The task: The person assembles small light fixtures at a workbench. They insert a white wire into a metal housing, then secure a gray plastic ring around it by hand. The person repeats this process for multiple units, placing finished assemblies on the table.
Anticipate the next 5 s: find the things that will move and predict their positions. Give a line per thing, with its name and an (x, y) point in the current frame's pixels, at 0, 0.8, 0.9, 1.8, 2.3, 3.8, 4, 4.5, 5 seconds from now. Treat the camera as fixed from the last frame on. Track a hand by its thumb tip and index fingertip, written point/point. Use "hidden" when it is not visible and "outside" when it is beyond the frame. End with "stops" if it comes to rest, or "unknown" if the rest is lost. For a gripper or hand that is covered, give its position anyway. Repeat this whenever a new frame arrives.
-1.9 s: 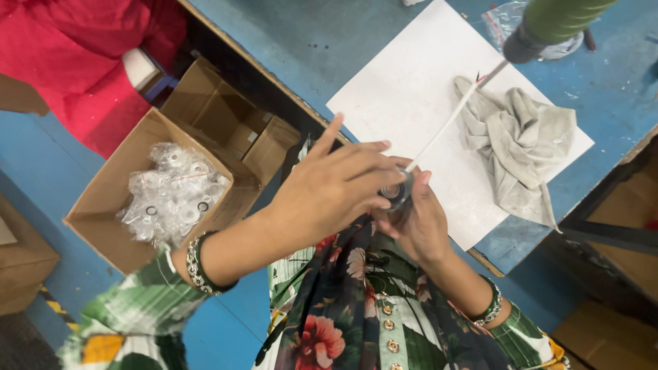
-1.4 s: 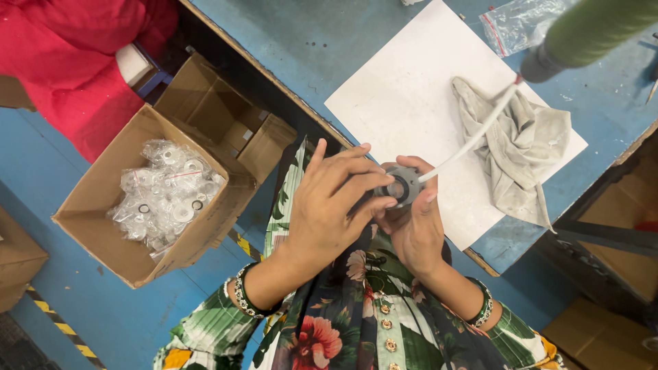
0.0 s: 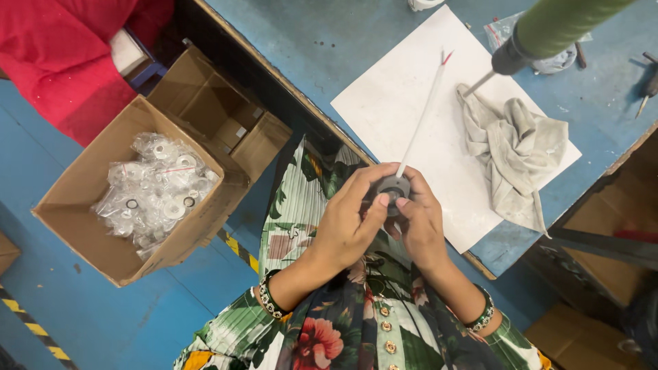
left hand: (386, 194)/(392, 165) (387, 197)/(397, 170) (387, 195)/(397, 169) (376, 189)/(385, 163) (378, 196)/(391, 170) (377, 202)/(389, 165) (369, 193)/(388, 166) (377, 205)/(397, 181) (372, 196)/(387, 174)

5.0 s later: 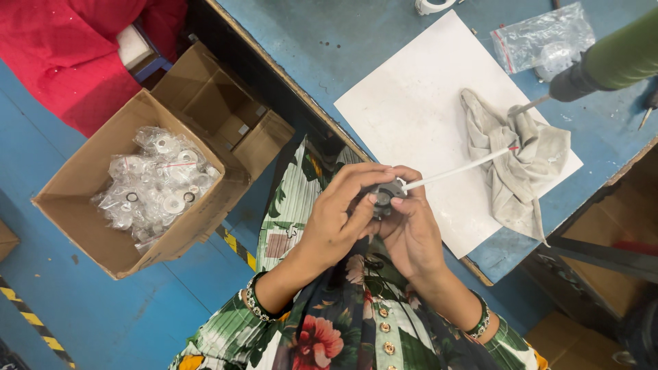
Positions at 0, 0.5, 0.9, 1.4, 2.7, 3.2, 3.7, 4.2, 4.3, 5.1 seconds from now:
gray round light housing with white wire: (386, 197) (391, 198) (393, 197) (393, 194) (387, 192) (380, 185) (395, 193) (395, 197) (394, 198) (382, 193)
left hand: (372, 198)/(388, 176) (376, 201)/(394, 183) (378, 199)/(395, 182) (380, 197)/(395, 181) (374, 195)/(391, 179) (366, 182)/(383, 162) (376, 209)/(391, 175) (382, 215)/(390, 181) (381, 215)/(389, 181) (372, 192)/(383, 167)
right hand: (398, 198)/(391, 173) (397, 205)/(396, 177) (400, 205)/(399, 178) (398, 201)/(398, 176) (396, 196)/(391, 174) (403, 185)/(385, 162) (415, 195)/(404, 170) (416, 196)/(398, 174) (415, 197)/(397, 175) (421, 202)/(402, 173)

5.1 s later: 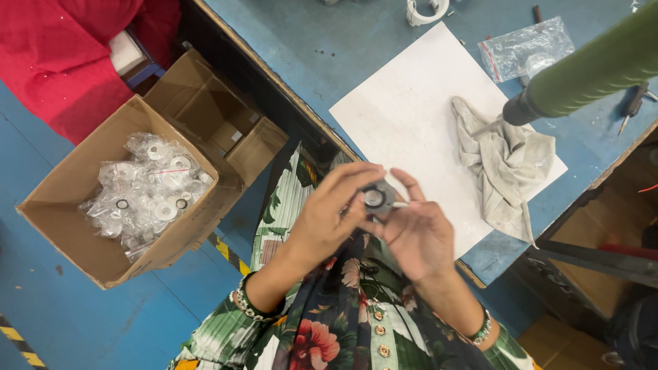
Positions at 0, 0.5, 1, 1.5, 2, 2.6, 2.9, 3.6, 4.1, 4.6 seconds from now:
gray round light housing with white wire: (376, 197) (354, 190) (381, 218) (384, 218) (384, 216) (385, 212) (384, 210) (380, 183) (405, 188) (403, 180)
left hand: (367, 196)/(378, 172) (348, 184)/(368, 170) (369, 219)/(392, 195) (371, 217)/(394, 196) (376, 211)/(394, 195) (375, 210)/(391, 191) (374, 208)/(390, 190) (381, 179)/(390, 161) (408, 207)/(412, 174) (408, 199)/(411, 166)
right hand: (414, 206)/(396, 178) (510, 200)/(450, 162) (397, 222)/(373, 219) (395, 224)/(377, 203) (393, 221)/(378, 202) (393, 221)/(377, 199) (390, 220)/(377, 196) (396, 213)/(393, 184) (425, 202)/(425, 196) (423, 193)/(428, 184)

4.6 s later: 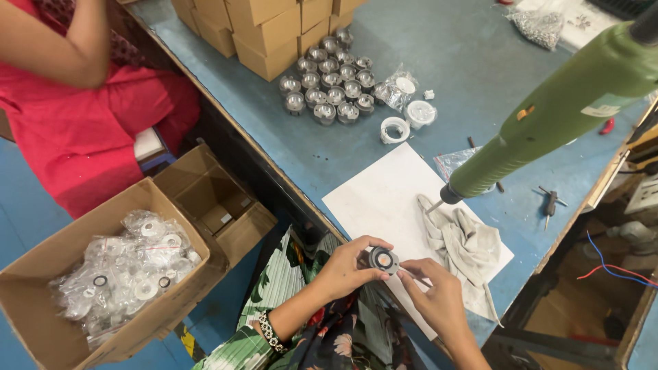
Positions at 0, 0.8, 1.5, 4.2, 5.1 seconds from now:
gray round light housing with white wire: (382, 260) (383, 225) stops
white plastic trim ring: (395, 131) (395, 131) (391, 156) (387, 112) (387, 112)
left hand: (388, 279)/(389, 250) (381, 196)/(382, 168) (419, 153)/(439, 131) outside (379, 242)/(385, 207)
right hand: (401, 275)/(405, 267) (398, 290)/(402, 279) (383, 307)/(392, 300) (406, 281)/(411, 273) (393, 259)/(394, 264)

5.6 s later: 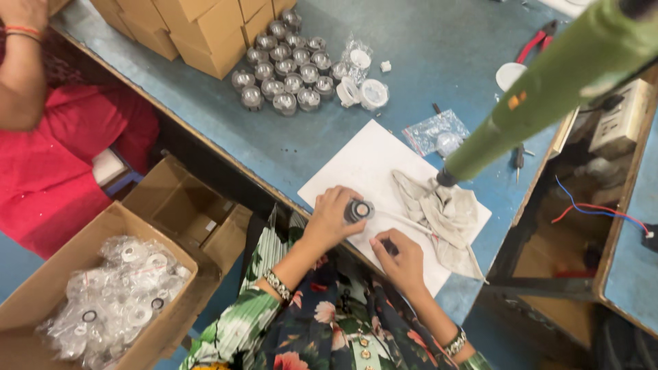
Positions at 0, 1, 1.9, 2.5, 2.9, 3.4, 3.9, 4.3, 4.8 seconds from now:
white plastic trim ring: (373, 94) (373, 94) (378, 95) (355, 204) (340, 237) (339, 262) (336, 254) (326, 248) (339, 254)
clear plastic wrapper bag: (373, 96) (373, 96) (379, 97) (357, 206) (341, 239) (343, 263) (344, 257) (341, 255) (347, 257)
left hand: (362, 224)/(358, 198) (382, 127)/(388, 119) (375, 105)/(389, 76) (333, 197)/(360, 202) (322, 230)/(343, 229) (325, 249)/(342, 248) (338, 246)/(340, 243) (316, 225)/(331, 230) (347, 242)/(350, 241)
right hand: (373, 241)/(378, 242) (373, 240)/(379, 242) (377, 257)/(381, 258) (374, 232)/(389, 217) (358, 247)/(360, 241) (370, 271)/(370, 266) (354, 281)/(363, 254) (375, 262)/(376, 262) (366, 269)/(365, 260)

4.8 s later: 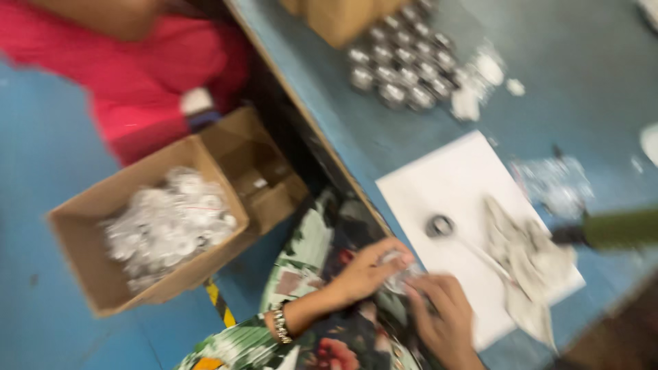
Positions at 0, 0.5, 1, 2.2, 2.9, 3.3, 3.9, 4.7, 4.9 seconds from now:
gray round light housing with white wire: (440, 226) (440, 226) (440, 226) (440, 226) (441, 258) (415, 256) (444, 233) stops
white plastic trim ring: (397, 269) (393, 269) (391, 265) (519, 228) (492, 208) stops
clear plastic wrapper bag: (401, 274) (402, 274) (396, 279) (421, 143) (567, 170) (564, 174) (570, 307) (378, 134) (392, 138)
left hand: (404, 259)/(405, 257) (391, 251)/(392, 256) (385, 248)/(392, 253) (399, 174)/(409, 156) (429, 283)/(437, 243) (409, 278)/(413, 240) (440, 257)/(450, 218) (369, 132)/(358, 103) (380, 135)/(381, 121)
right hand: (414, 293)/(417, 284) (397, 301)/(398, 297) (394, 290)/(409, 261) (511, 251)/(531, 238) (454, 290)/(480, 274) (566, 196)/(611, 168) (593, 317)/(596, 327) (405, 108)/(414, 86) (416, 107)/(421, 100)

